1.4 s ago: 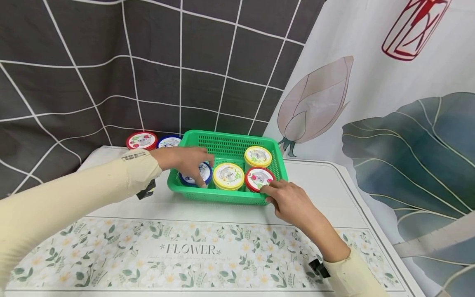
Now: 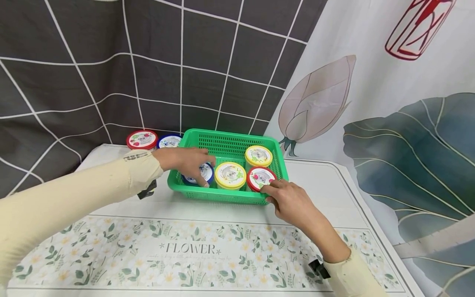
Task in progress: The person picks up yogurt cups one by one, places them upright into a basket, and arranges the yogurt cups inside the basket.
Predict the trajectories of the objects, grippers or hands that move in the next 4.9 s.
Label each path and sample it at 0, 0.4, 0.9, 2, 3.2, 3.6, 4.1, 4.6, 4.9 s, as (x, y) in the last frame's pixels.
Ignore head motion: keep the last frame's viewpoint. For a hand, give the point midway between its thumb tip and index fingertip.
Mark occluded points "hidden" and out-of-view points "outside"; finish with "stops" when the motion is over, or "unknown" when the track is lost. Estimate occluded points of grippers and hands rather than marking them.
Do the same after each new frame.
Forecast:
left hand: (214, 177) (216, 176) (217, 170) (197, 155) (156, 143) (153, 143) stops

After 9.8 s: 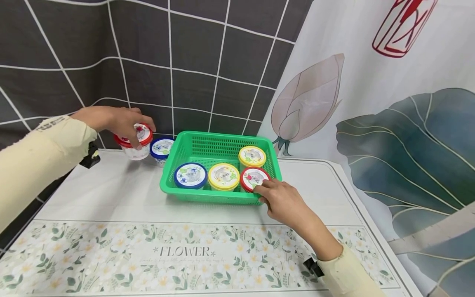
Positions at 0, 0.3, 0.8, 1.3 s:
yogurt cup with red lid: (135, 141) (133, 138) (138, 135) (148, 134)
left hand: (145, 140) (144, 138) (149, 135) (159, 132)

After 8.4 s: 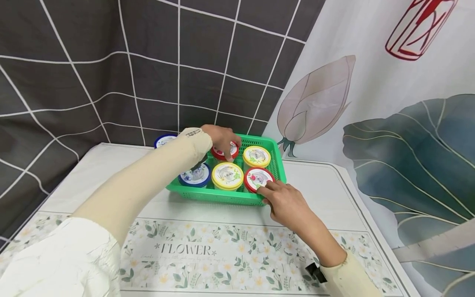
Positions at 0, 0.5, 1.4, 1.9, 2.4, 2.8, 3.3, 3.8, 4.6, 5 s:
left hand: (238, 154) (241, 155) (241, 154) (239, 153) (230, 149) (223, 145) (209, 138) (194, 133) (178, 136) (176, 140)

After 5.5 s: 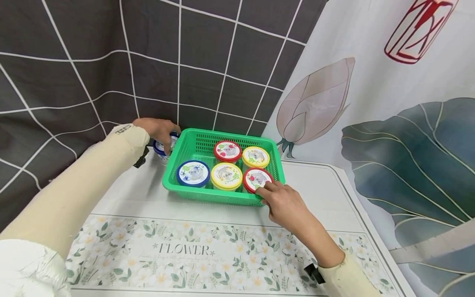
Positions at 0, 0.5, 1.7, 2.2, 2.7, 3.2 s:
yogurt cup with blue lid: (165, 148) (165, 147) (165, 147) (162, 147) (158, 141) (157, 136)
left hand: (175, 143) (176, 144) (176, 144) (173, 144) (168, 137) (168, 131)

